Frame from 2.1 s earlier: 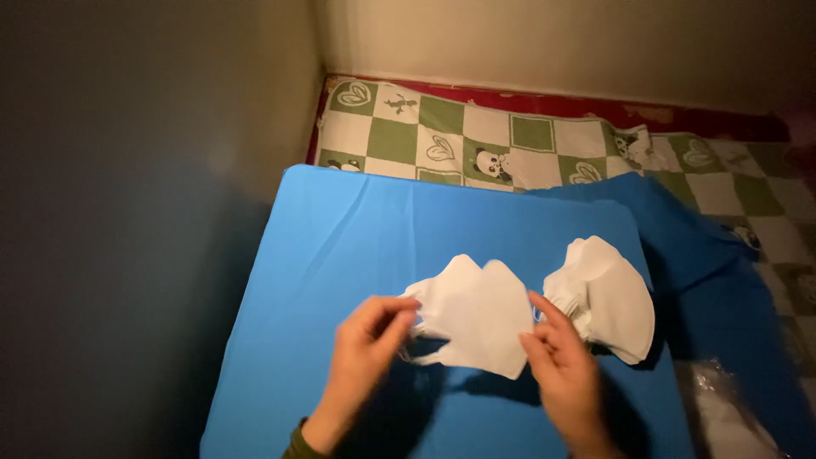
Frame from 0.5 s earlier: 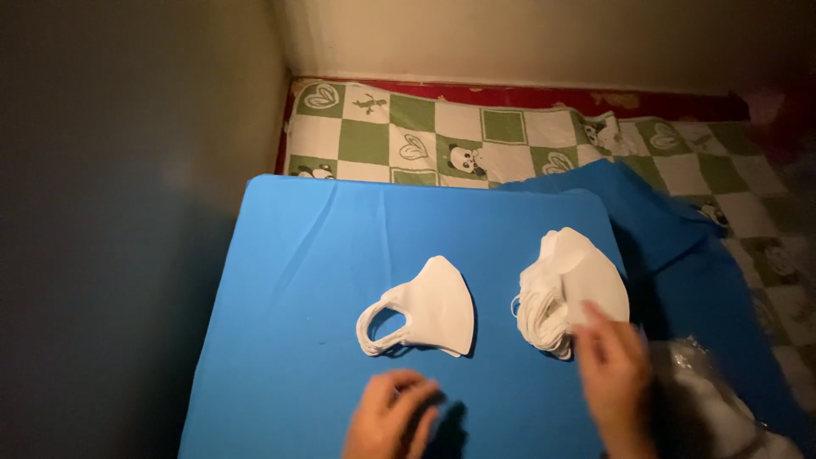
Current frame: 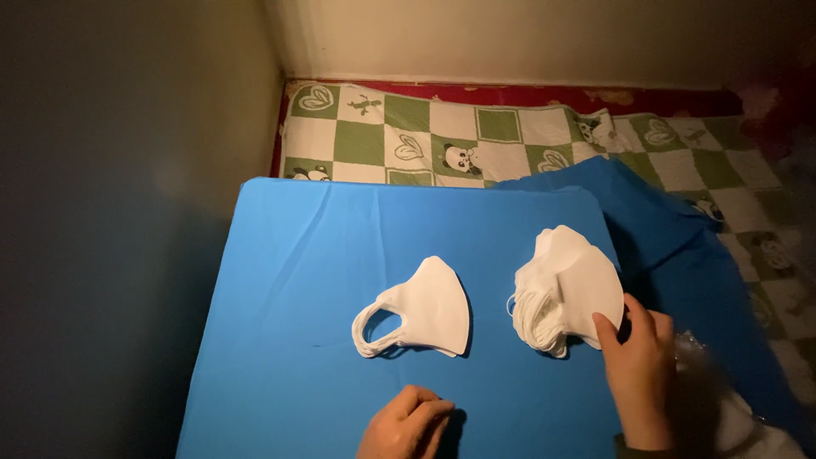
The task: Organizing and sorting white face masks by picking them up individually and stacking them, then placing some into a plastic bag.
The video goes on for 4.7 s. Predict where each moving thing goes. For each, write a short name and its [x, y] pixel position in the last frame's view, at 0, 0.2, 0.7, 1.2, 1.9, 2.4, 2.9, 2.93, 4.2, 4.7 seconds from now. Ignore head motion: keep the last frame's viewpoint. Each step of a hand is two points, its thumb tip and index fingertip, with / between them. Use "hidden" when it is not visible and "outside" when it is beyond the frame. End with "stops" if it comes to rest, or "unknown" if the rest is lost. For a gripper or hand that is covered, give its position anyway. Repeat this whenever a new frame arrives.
white face mask: [587, 296] [588, 296] [583, 316] [466, 325] [431, 307] [429, 308] [431, 308] [431, 308] [431, 308] hidden
white face mask: hidden hidden hidden [584, 291] [584, 291] [584, 291] [584, 291] [584, 291] [573, 331] [451, 309]
left hand: [448, 416]/[449, 404] [451, 418]/[449, 405] [441, 414]/[448, 404] [388, 325]/[397, 311] [373, 317]/[374, 297] [371, 314]/[370, 300] [411, 396]/[412, 368] [419, 403]/[420, 376] [431, 400]/[435, 384] [381, 312]/[387, 295]
right hand: [598, 320]/[626, 299] [597, 320]/[630, 296] [619, 343]/[630, 332] [508, 353]/[514, 304] [462, 330]/[457, 300] [468, 329]/[452, 306] [541, 336]/[540, 316] [555, 332]/[557, 309] [617, 351]/[627, 337] [492, 329]/[500, 284]

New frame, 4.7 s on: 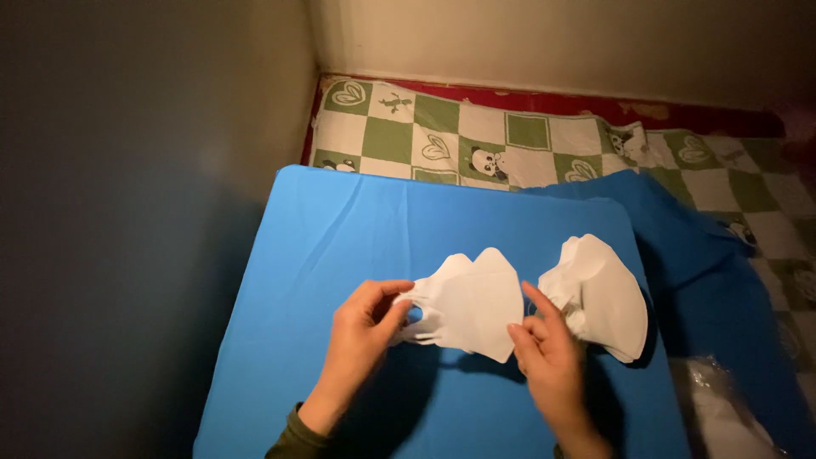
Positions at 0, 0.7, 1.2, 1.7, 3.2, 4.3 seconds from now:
white face mask: [477, 303] [450, 301] [448, 302] [456, 299] [456, 299] hidden
white face mask: [609, 301] [609, 301] [609, 301] [609, 301] [536, 341] [451, 302]
left hand: [405, 303]/[412, 287] [393, 311]/[396, 290] [386, 306]/[391, 294] [417, 366]/[416, 335] [472, 373]/[444, 298] [390, 307]/[397, 292]
right hand: [513, 329]/[524, 286] [483, 325]/[478, 295] [489, 323]/[472, 301] [556, 338]/[558, 316] [584, 358]/[598, 327] [490, 315]/[473, 294]

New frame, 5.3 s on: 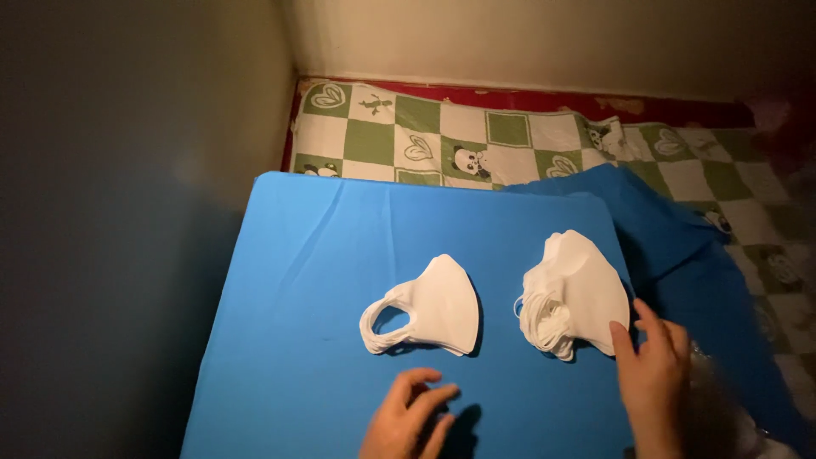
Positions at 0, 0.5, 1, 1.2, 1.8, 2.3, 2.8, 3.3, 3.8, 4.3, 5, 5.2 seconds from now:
white face mask: [592, 296] [593, 297] [588, 316] [559, 354] [440, 313] [429, 302] [428, 301] [435, 301] [435, 301] [435, 301] [435, 301] hidden
white face mask: hidden hidden hidden [589, 293] [589, 293] [589, 293] [589, 293] [589, 293] [591, 295] [589, 306] [481, 311] [455, 302]
left hand: [449, 417]/[453, 387] [455, 420]/[454, 393] [451, 418]/[457, 396] [451, 394]/[444, 349] [388, 301]/[392, 290] [384, 310]/[384, 290] [379, 308]/[381, 297] [393, 358]/[385, 325] [443, 421]/[445, 398] [444, 421]/[445, 397] [410, 310]/[417, 292] [389, 291]/[395, 280]
right hand: [615, 329]/[639, 303] [601, 329]/[629, 305] [622, 341]/[634, 337] [607, 363]/[621, 351] [485, 323]/[485, 292] [468, 316]/[460, 296] [478, 317]/[458, 299] [550, 323]/[548, 300] [601, 324]/[631, 303] [616, 328]/[627, 321] [517, 334]/[528, 293] [492, 320]/[495, 293]

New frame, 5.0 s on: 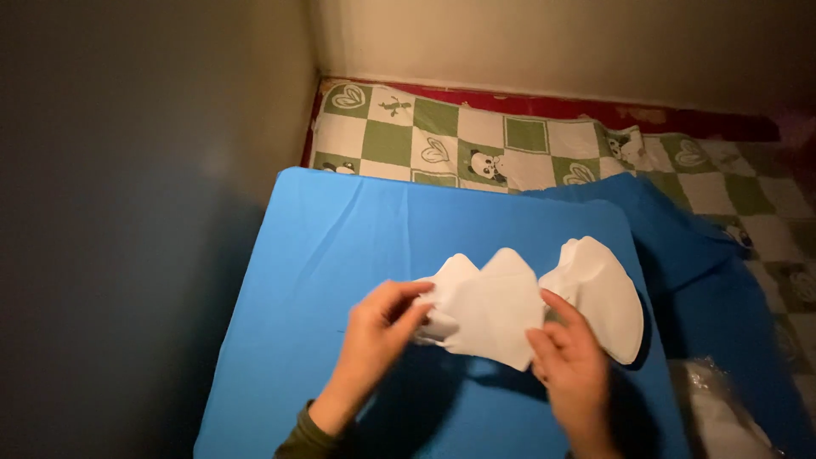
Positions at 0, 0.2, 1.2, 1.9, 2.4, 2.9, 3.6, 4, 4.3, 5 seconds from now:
white face mask: [495, 310] [469, 300] [451, 304] [454, 302] [454, 302] [454, 302] hidden hidden hidden hidden
white face mask: [607, 300] [607, 300] [607, 300] [607, 300] [605, 301] [602, 342] [463, 300] stops
left hand: [424, 306]/[431, 289] [404, 287]/[410, 276] [391, 301]/[398, 295] [457, 417]/[460, 391] [455, 420]/[456, 393] [449, 391]/[454, 370] [403, 289]/[408, 280] [404, 305]/[403, 285] [393, 303]/[400, 293] [403, 322]/[389, 281]
right hand: [529, 335]/[541, 295] [505, 321]/[508, 294] [482, 324]/[473, 300] [618, 328]/[654, 308] [614, 332]/[641, 321] [636, 367]/[647, 356] [498, 323]/[505, 283] [485, 322]/[483, 292] [483, 327]/[474, 300] [512, 331]/[513, 299]

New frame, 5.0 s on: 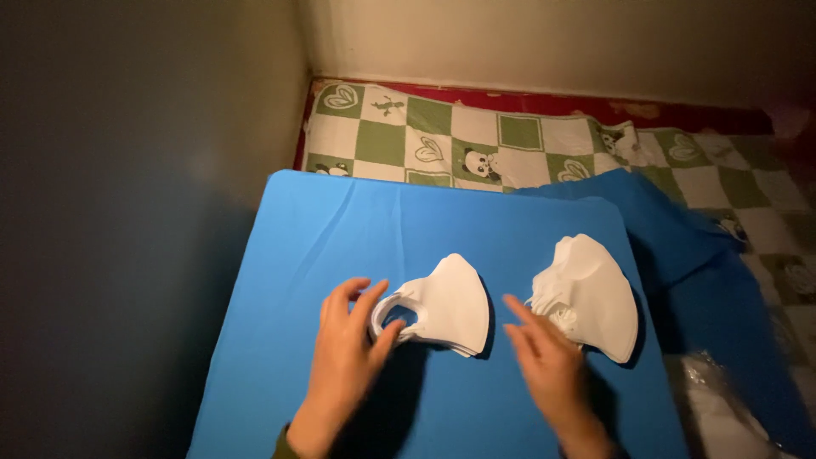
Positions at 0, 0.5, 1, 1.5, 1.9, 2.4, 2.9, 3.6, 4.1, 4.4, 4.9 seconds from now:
white face mask: [600, 298] [600, 298] [600, 298] [598, 296] [596, 296] [595, 297] [596, 306] [508, 334] [450, 302] stops
left hand: [398, 324]/[384, 284] [460, 434]/[465, 414] [459, 437]/[464, 414] [460, 435]/[462, 417] [459, 436]/[461, 415] [461, 440]/[464, 415] [459, 440]/[462, 416] [441, 339]/[444, 307] [389, 303]/[391, 287] [389, 308]/[389, 288] [389, 312]/[383, 287]
right hand: [508, 331]/[509, 299] [612, 329]/[643, 308] [602, 330]/[637, 296] [605, 329]/[636, 303] [606, 325]/[634, 284] [607, 326]/[632, 278] [615, 324]/[630, 322] [550, 351]/[559, 310] [482, 314]/[484, 286] [476, 317]/[471, 292] [481, 321]/[474, 297]

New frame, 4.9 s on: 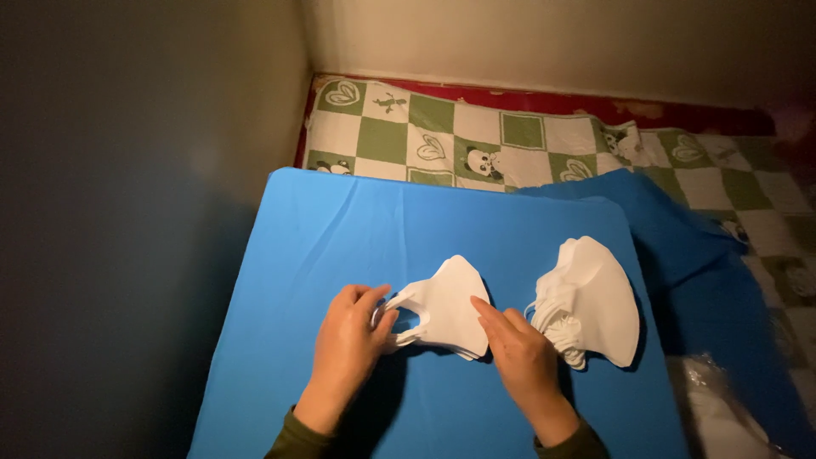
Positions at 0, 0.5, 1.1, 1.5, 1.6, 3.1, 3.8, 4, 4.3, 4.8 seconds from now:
white face mask: [603, 302] [603, 302] [602, 302] [600, 305] [598, 306] [454, 306] stops
left hand: [391, 313]/[384, 287] [450, 424]/[456, 396] [462, 441]/[467, 418] [461, 442]/[466, 416] [460, 444]/[466, 416] [395, 302]/[400, 285] [387, 311]/[395, 296] [391, 314]/[389, 289] [410, 371]/[406, 333] [461, 437]/[471, 421]
right hand: [484, 322]/[477, 298] [620, 330]/[654, 308] [610, 333]/[636, 309] [609, 333]/[632, 315] [609, 333]/[626, 319] [497, 327]/[490, 297] [490, 329]/[473, 304] [489, 331]/[475, 303] [566, 336]/[570, 309] [606, 339]/[638, 313]

